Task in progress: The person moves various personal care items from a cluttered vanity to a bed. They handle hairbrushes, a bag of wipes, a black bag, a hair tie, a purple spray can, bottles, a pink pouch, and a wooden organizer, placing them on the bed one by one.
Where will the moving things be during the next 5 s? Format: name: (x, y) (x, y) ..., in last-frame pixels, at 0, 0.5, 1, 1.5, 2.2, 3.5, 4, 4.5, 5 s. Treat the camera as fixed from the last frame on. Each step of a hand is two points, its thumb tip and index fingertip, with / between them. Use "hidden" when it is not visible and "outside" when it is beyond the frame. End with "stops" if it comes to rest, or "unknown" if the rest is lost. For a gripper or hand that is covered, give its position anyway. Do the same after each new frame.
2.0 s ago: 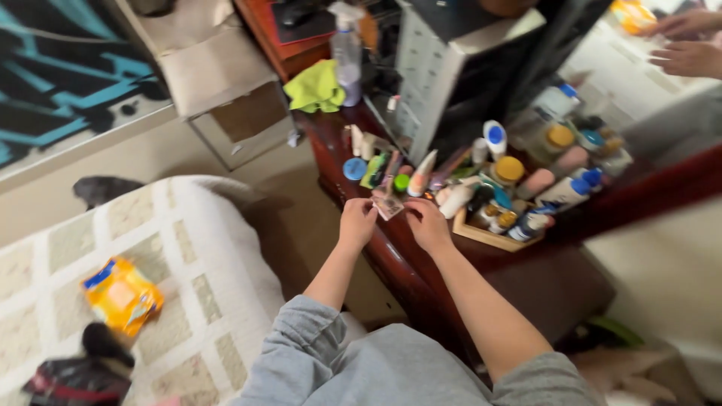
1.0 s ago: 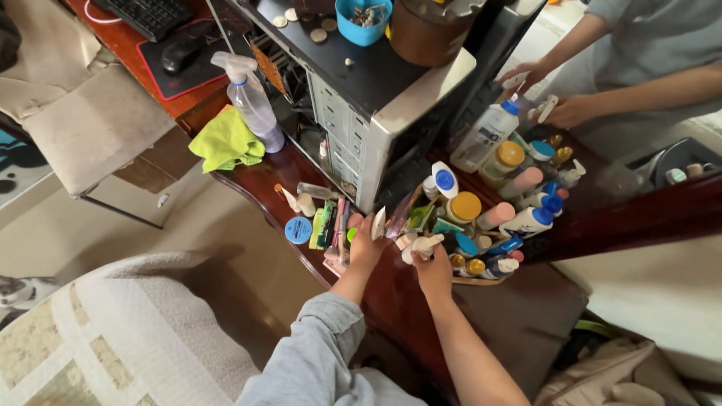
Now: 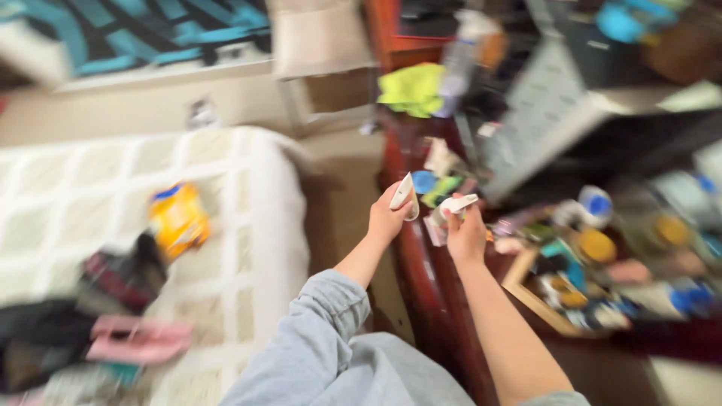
peach and white tube: (405, 195) (231, 225) (128, 289) (148, 292) (150, 287) (161, 283) stops
small white trigger spray bottle: (453, 210) (270, 208) (158, 249) (152, 260) (154, 271) (167, 265) stops
left hand: (414, 202)/(403, 181) (250, 223)/(230, 214) (147, 285)/(131, 285) (158, 285)/(152, 289) (158, 286)/(156, 287) (286, 227)/(283, 225) (451, 233)/(448, 226) (515, 240)/(511, 235) (537, 223)/(535, 220)
right hand: (443, 209)/(457, 196) (272, 207)/(273, 191) (158, 247)/(167, 235) (146, 261)/(157, 256) (168, 266)/(163, 262) (304, 228)/(294, 218) (482, 251)/(477, 234) (553, 272)/(562, 262) (571, 216)/(610, 209)

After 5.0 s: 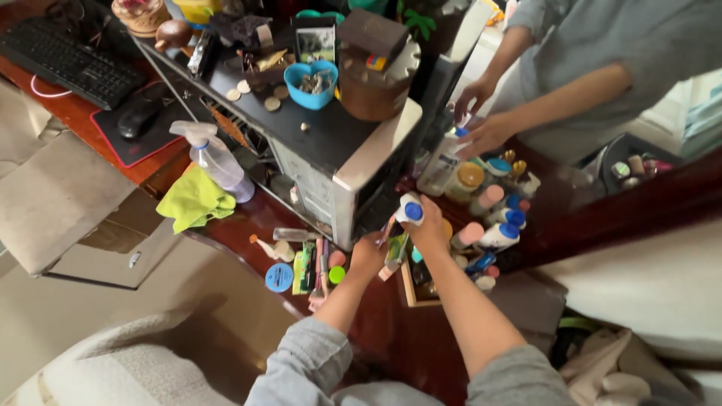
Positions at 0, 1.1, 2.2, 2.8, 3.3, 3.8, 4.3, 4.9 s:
large white shampoo bottle with blue cap: (410, 211) (412, 195) (334, 270) outside outside outside outside outside
small white cylindrical bottle: hidden hidden (292, 294) outside outside outside outside outside
left hand: (387, 240)/(385, 234) (392, 217)/(384, 203) (287, 300)/(277, 288) outside outside outside outside outside
right hand: (403, 221)/(423, 195) (408, 208)/(425, 189) (338, 280)/(351, 253) outside outside outside outside outside

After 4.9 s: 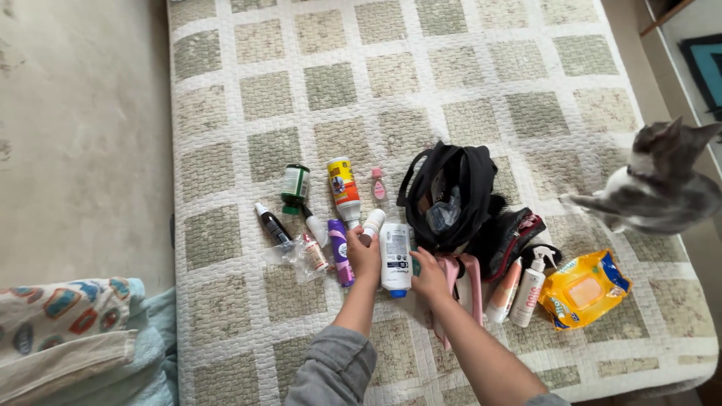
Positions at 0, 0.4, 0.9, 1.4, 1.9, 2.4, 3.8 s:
small white cylindrical bottle: (372, 226) (393, 220) stops
left hand: (375, 235)/(362, 231) (390, 254)/(376, 239) (409, 270)/(399, 254) (540, 394)/(536, 369) outside outside outside
right hand: (416, 278)/(410, 252) (420, 282)/(417, 258) (443, 303)/(442, 276) outside outside outside outside

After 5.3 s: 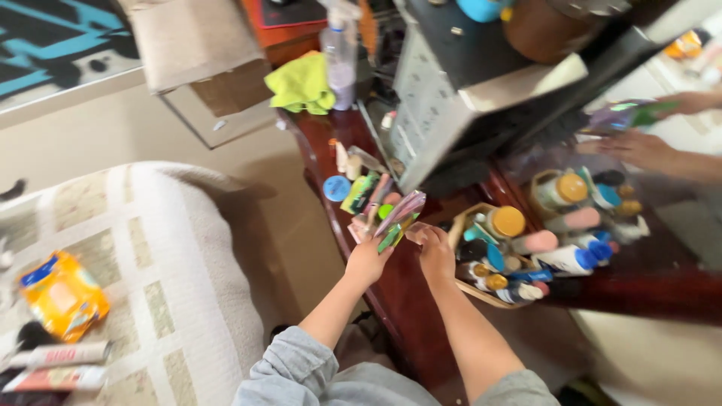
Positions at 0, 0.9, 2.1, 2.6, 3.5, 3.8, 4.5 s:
bunch of purple and green plastic packets: (399, 220) (98, 375) outside outside outside outside hidden
small square pink bottle: (417, 235) (170, 320) outside outside outside outside hidden
left hand: (392, 249)/(385, 240) (118, 400)/(119, 394) outside outside outside outside (321, 291)/(313, 269)
right hand: (422, 240)/(424, 228) (167, 334)/(159, 323) outside outside outside outside (354, 290)/(353, 280)

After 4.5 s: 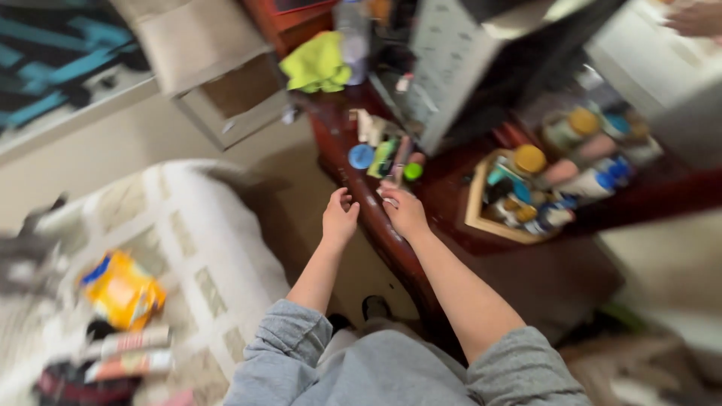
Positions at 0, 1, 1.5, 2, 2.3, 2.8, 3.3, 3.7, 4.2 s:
white lotion bottle with blue cap: (587, 183) (587, 183) (587, 183) (587, 183) (587, 183) (579, 178) (571, 180) (595, 169) (553, 129)
slim bottle with black cap: hidden (584, 201) (584, 201) (584, 201) (580, 202) (577, 195) (570, 197) (585, 193) (568, 153)
left hand: (356, 205)/(345, 190) (487, 203)/(472, 191) (485, 200)/(477, 191) (515, 160)/(522, 141) (562, 177)/(573, 152) (563, 186)/(572, 172) (555, 185)/(568, 172) (577, 176)/(595, 159) (548, 138)/(538, 114)
right hand: (385, 201)/(382, 194) (520, 217)/(518, 229) (515, 220)/(513, 232) (561, 225)/(579, 228) (561, 208)/(589, 207) (562, 187)/(587, 184) (559, 188)/(578, 183) (580, 182)/(602, 174) (564, 143)/(593, 121)

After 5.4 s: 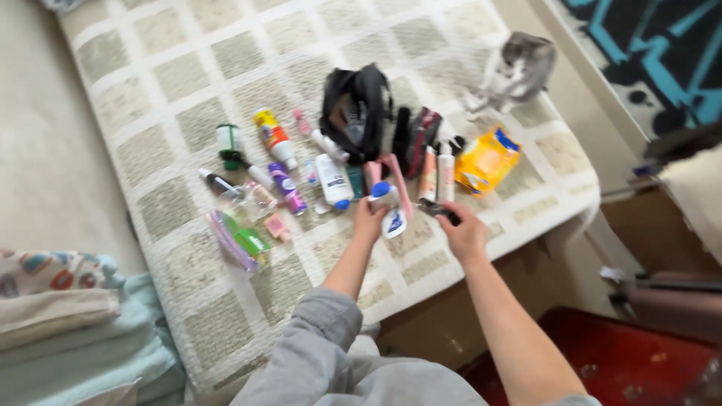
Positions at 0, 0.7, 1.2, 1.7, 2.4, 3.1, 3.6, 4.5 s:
white lotion bottle with blue cap: (387, 210) (302, 231) (306, 227) (326, 243) hidden hidden hidden hidden
slim bottle with black cap: (438, 210) (334, 222) (334, 233) (334, 233) hidden hidden hidden hidden
left hand: (389, 204)/(377, 196) (299, 229)/(287, 232) (327, 229)/(315, 231) (433, 226)/(429, 222) outside outside outside outside
right hand: (437, 217)/(443, 203) (325, 235)/(317, 219) (351, 242)/(338, 228) (455, 245)/(455, 229) outside outside outside outside

